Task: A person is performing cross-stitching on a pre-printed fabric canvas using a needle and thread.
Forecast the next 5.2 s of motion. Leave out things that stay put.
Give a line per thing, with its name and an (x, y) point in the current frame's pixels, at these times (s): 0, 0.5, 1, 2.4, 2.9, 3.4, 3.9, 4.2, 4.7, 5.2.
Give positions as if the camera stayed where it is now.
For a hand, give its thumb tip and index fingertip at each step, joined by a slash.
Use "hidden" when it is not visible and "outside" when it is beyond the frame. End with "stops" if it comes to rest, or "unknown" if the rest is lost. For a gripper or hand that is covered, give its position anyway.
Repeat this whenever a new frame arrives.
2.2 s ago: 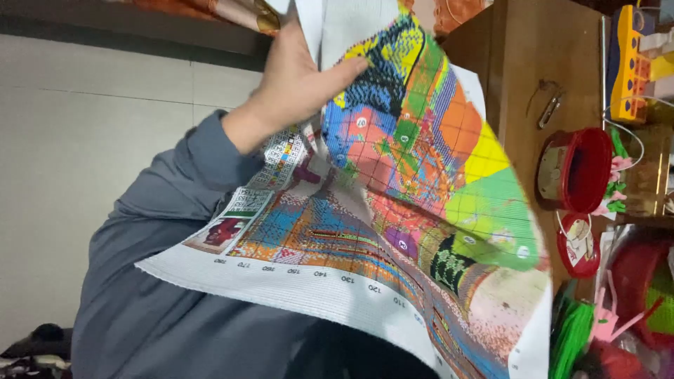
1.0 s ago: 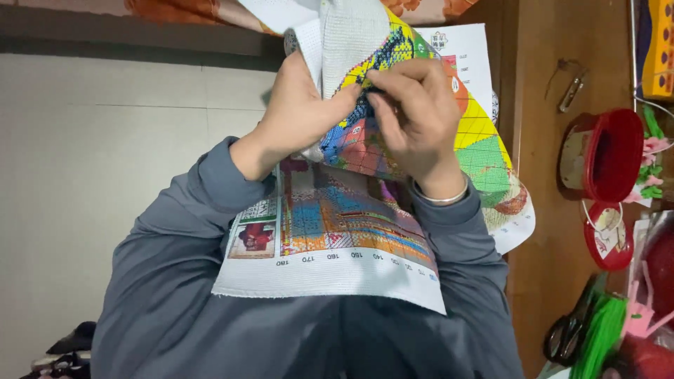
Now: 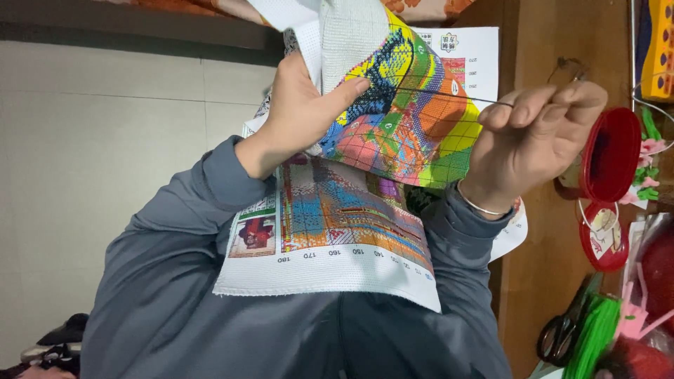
needle with black thread: (516, 105) (517, 95) (472, 96) (373, 107) (373, 97) (372, 98) (372, 99) (372, 101) (367, 100) (427, 123)
left hand: (358, 84)/(360, 58) (356, 87)/(356, 53) (356, 98)/(358, 56) (355, 98)/(358, 83) (355, 99)/(358, 79) (355, 102)/(358, 80) (355, 100)/(359, 76) (354, 101)/(359, 77) (355, 105)/(362, 81) (351, 103)/(356, 75)
right hand: (563, 109)/(570, 97) (559, 97)/(566, 87) (516, 86)/(530, 74) (387, 108)/(384, 102) (389, 108)/(383, 94) (390, 107)/(383, 97) (388, 102)/(381, 97) (384, 100)/(379, 101) (372, 102)/(372, 95) (455, 127)/(458, 129)

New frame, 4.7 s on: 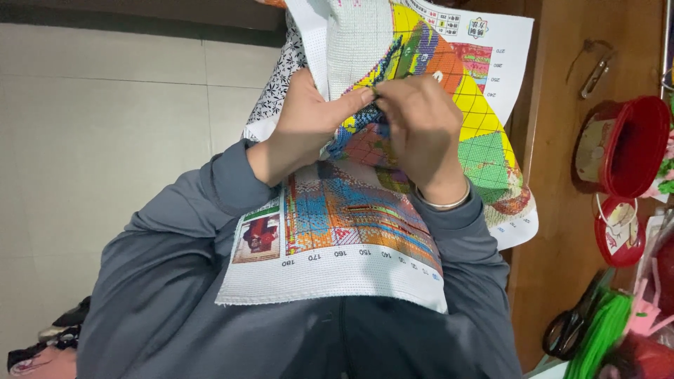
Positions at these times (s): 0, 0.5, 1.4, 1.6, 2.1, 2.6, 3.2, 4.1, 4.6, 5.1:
needle with black thread: (376, 94) (442, 122) (407, 116) (384, 100) (381, 96) (529, 87) (546, 88) (481, 57) (483, 50) (482, 13)
left hand: (363, 99)/(371, 71) (359, 96)/(366, 65) (361, 97)/(366, 74) (360, 96)/(364, 73) (361, 96)/(367, 73) (359, 95)/(366, 70) (361, 96)/(368, 73) (445, 38)/(463, 21) (455, 56)/(460, 48) (466, 10)/(464, 8)
right hand: (381, 95)/(381, 88) (473, 128)/(476, 130) (415, 125)/(418, 123) (397, 111)/(394, 99) (398, 110)/(390, 95) (556, 81)/(562, 80) (567, 84)/(570, 88) (502, 64)/(503, 61) (503, 50)/(503, 44) (504, 18)/(503, 14)

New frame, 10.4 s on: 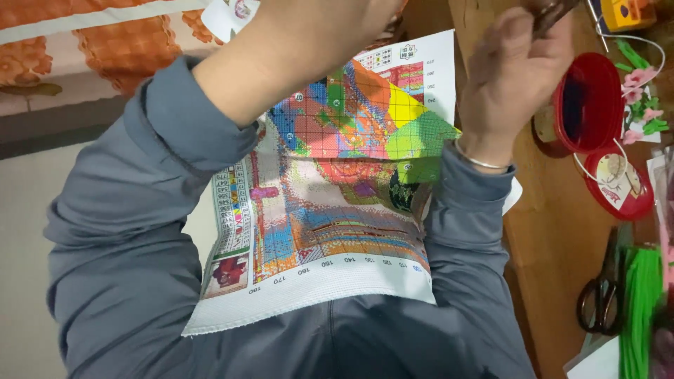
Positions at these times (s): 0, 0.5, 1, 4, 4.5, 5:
small metal thread snips: (553, 15) (448, 13) (501, 14) (510, 63) (497, 86) (497, 86)
right hand: (525, 24)/(516, 13) (413, 16)/(411, 26) (461, 9)/(452, 1) (510, 72)/(520, 58) (364, 63)/(369, 34) (391, 31)/(390, 24)

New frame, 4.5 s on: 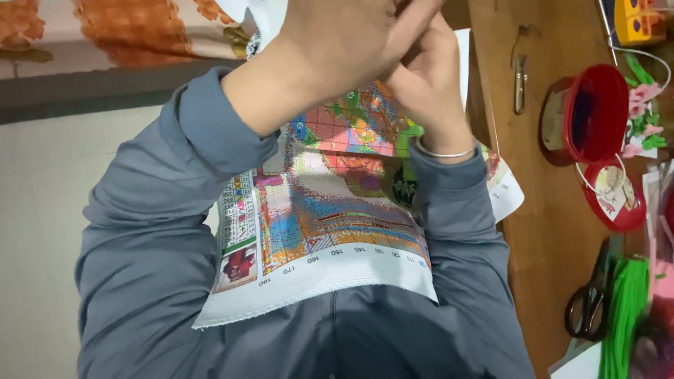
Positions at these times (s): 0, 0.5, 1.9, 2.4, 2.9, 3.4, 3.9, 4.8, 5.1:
printed cross-stitch canvas: (337, 174) (337, 174) (347, 144) (313, 189) (324, 187) stops
needle with black thread: hidden hidden hidden (374, 130) (368, 127) (343, 120) (324, 120) (326, 126) (326, 126)
right hand: (380, 51)/(388, 20) (416, 18)/(415, 11) (279, 195)/(276, 194) (400, 103)/(408, 103) (397, 102)/(397, 100) (353, 120)/(349, 116) (340, 129)/(332, 117) (335, 130)/(333, 124) (336, 130)/(333, 125)

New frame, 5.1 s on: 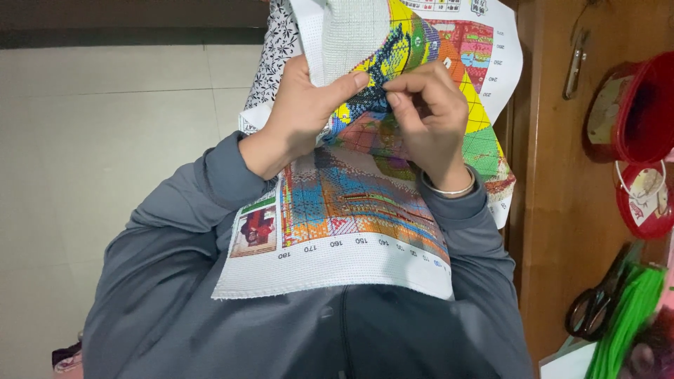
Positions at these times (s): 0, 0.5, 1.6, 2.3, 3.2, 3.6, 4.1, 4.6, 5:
needle with black thread: (381, 88) (381, 87) (388, 79) (541, 53) (380, 89) stops
left hand: (358, 82)/(362, 65) (359, 84)/(363, 64) (364, 96)/(364, 76) stops
right hand: (391, 95)/(390, 88) (389, 92)/(389, 87) (422, 52)/(424, 50) (607, 46)/(609, 44) (401, 98)/(392, 86) (398, 99)/(390, 86) (393, 93)/(391, 86) (401, 87)/(389, 86) (402, 90)/(388, 90)

